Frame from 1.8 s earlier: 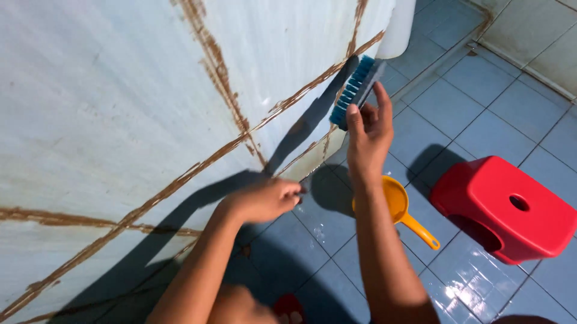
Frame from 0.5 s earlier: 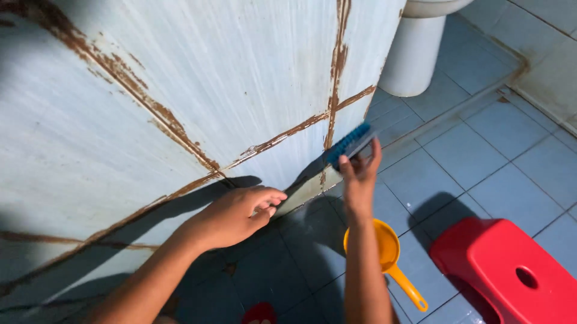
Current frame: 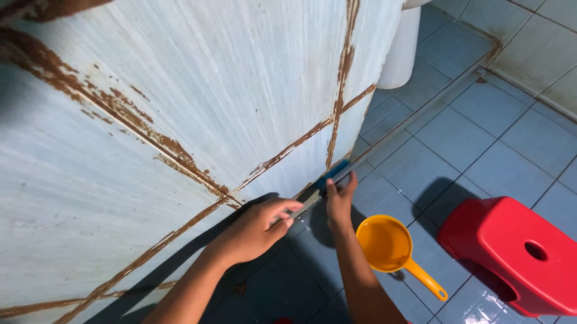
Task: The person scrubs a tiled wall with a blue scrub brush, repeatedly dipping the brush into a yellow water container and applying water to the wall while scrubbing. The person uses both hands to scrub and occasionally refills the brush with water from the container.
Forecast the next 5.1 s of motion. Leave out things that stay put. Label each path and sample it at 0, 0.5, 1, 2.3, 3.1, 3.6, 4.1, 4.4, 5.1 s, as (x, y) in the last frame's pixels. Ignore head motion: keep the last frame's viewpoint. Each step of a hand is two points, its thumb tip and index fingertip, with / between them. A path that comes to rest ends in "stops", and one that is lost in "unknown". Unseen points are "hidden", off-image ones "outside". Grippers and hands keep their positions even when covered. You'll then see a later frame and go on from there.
blue scrub brush: (335, 176) (336, 178) (348, 151) (329, 181) (329, 185) (334, 182) (343, 160) (333, 183) (342, 165)
left hand: (291, 220)/(301, 204) (305, 232)/(319, 221) (303, 229)/(313, 214) (287, 216)/(301, 204) (283, 229)/(295, 221) (283, 228)/(295, 219) (283, 230)/(295, 222) (277, 232)/(288, 224) (285, 227)/(297, 213)
right hand: (331, 178)/(353, 171) (334, 182)/(350, 176) (335, 157)/(371, 141) (318, 189)/(346, 170) (324, 185)/(343, 181) (328, 183)/(349, 178) (329, 169)/(361, 158) (332, 183)/(350, 182) (338, 168)/(358, 164)

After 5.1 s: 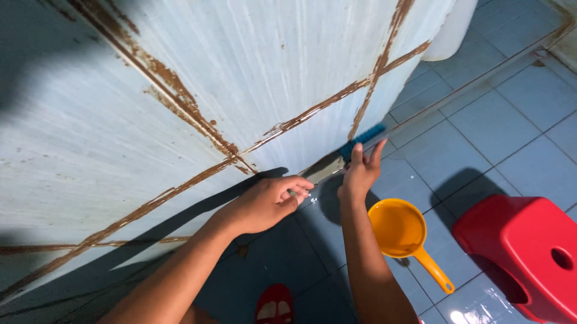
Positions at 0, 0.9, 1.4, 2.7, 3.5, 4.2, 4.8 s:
blue scrub brush: (364, 142) (334, 174) (345, 161) (375, 130) (379, 123) (394, 86) (393, 96)
left hand: (297, 201)/(311, 187) (310, 201)/(326, 190) (315, 200)/(329, 187) (315, 206)/(328, 191) (308, 203)/(320, 185) (302, 194)/(316, 177) (314, 188)/(325, 173)
right hand: (360, 145)/(382, 143) (327, 178)/(348, 168) (337, 164)/(362, 157) (361, 137)/(400, 125) (369, 129)/(403, 122) (373, 115)/(418, 98) (385, 109)/(424, 96)

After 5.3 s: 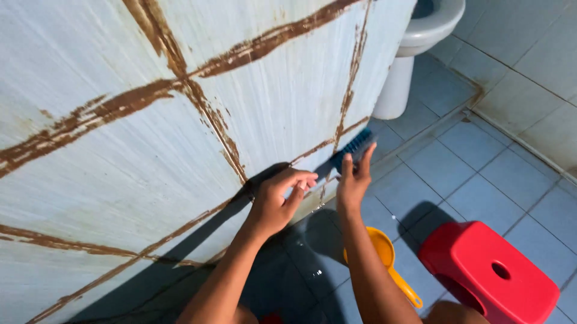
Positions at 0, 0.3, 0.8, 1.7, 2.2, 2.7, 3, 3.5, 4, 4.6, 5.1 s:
blue scrub brush: (354, 150) (360, 133) (364, 134) (295, 171) (361, 138) (316, 156) (329, 150) (352, 139) (378, 239) (364, 248) (411, 271)
yellow water dipper: (372, 249) (372, 249) (372, 249) (372, 249) (372, 249) (372, 249) (372, 249) (372, 249) (372, 249) (372, 249) (412, 261)
left hand: (304, 184)/(317, 178) (290, 189)/(304, 186) (282, 213)/(291, 214) (261, 219)/(270, 211) (261, 214)/(270, 209) (266, 212)/(274, 208) (250, 213)/(261, 208) (249, 218)/(259, 216) (295, 238)/(301, 231) (293, 247)/(299, 240) (314, 249)/(320, 242)
right hand: (352, 157)/(373, 148) (349, 144)/(380, 130) (349, 147)/(381, 131) (288, 192)/(307, 175) (352, 149)/(380, 131) (312, 176)/(322, 156) (316, 166)/(344, 147) (337, 151)/(369, 134) (377, 233)/(378, 230) (350, 251)/(364, 248) (397, 265)/(411, 261)

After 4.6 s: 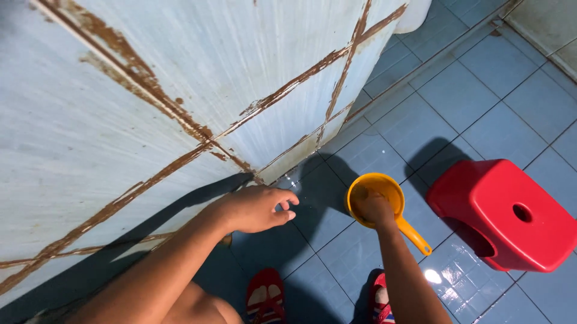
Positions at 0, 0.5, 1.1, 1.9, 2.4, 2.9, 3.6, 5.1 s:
blue scrub brush: (368, 196) (418, 217) (381, 56) (388, 66) (365, 77) (336, 140) (337, 136) (331, 148)
yellow water dipper: (376, 200) (422, 208) stops
left hand: (290, 213)/(295, 200) (317, 215)/(323, 202) (322, 201)/(321, 188) (337, 162)/(333, 161) (322, 172)/(323, 166) (315, 196)/(322, 185) (321, 165)/(325, 153) (307, 192)/(309, 189)
right hand: (353, 200)/(367, 196) (404, 211)/(418, 206) (358, 80)/(415, 31) (389, 67)/(423, 47) (361, 91)/(398, 70) (345, 136)/(344, 135) (344, 132)/(353, 133) (340, 141)/(349, 142)

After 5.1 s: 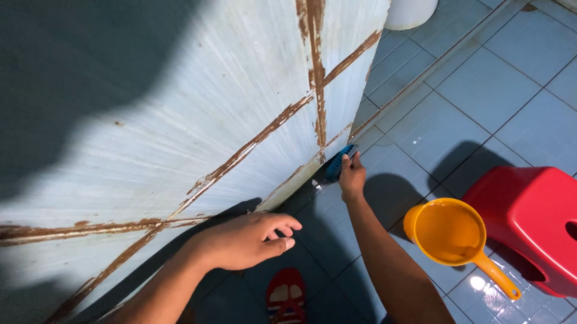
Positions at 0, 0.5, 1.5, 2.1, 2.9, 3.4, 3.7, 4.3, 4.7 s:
blue scrub brush: (340, 162) (326, 174) (331, 167) (338, 162) (341, 156) (340, 160) (337, 166) (318, 181) (338, 164)
left hand: (292, 242)/(300, 230) (288, 236)/(293, 224) (300, 228)/(306, 220) (303, 240)/(312, 231) (308, 221)/(309, 195) (305, 225)/(303, 197) (308, 222)/(307, 196) (305, 221)/(306, 195) (301, 223)/(299, 197)
right hand: (347, 156)/(359, 153) (333, 167)/(340, 166) (336, 161)/(343, 162) (343, 157)/(357, 151) (339, 154)/(362, 143) (347, 156)/(354, 154) (341, 158)/(358, 153) (323, 177)/(335, 174) (342, 157)/(353, 156)

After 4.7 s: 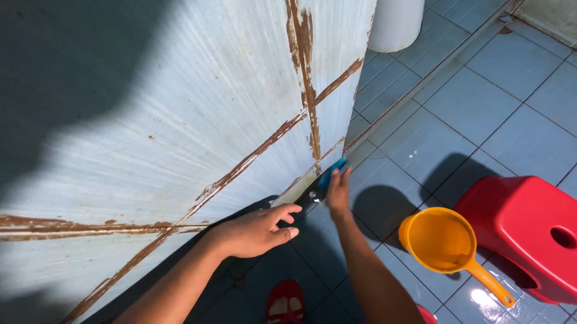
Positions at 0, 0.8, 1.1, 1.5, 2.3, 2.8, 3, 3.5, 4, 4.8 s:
blue scrub brush: (332, 176) (327, 181) (341, 141) (334, 161) (333, 157) (343, 113) (337, 154) (344, 106) (351, 126) (343, 138)
left hand: (295, 230)/(294, 206) (293, 240)/(298, 235) (291, 235)/(296, 227) (295, 236)/(300, 230) (293, 236)/(297, 235) (289, 237)/(293, 236) (290, 234)/(293, 231) (287, 235)/(291, 233) (300, 234)/(307, 225) (291, 240)/(296, 236)
right hand: (336, 169)/(347, 168) (324, 177)/(340, 169) (339, 137)/(372, 121) (330, 155)/(360, 140) (324, 164)/(357, 144) (329, 123)/(385, 92) (327, 157)/(361, 138) (328, 113)/(389, 83) (344, 130)/(377, 108) (336, 140)/(382, 119)

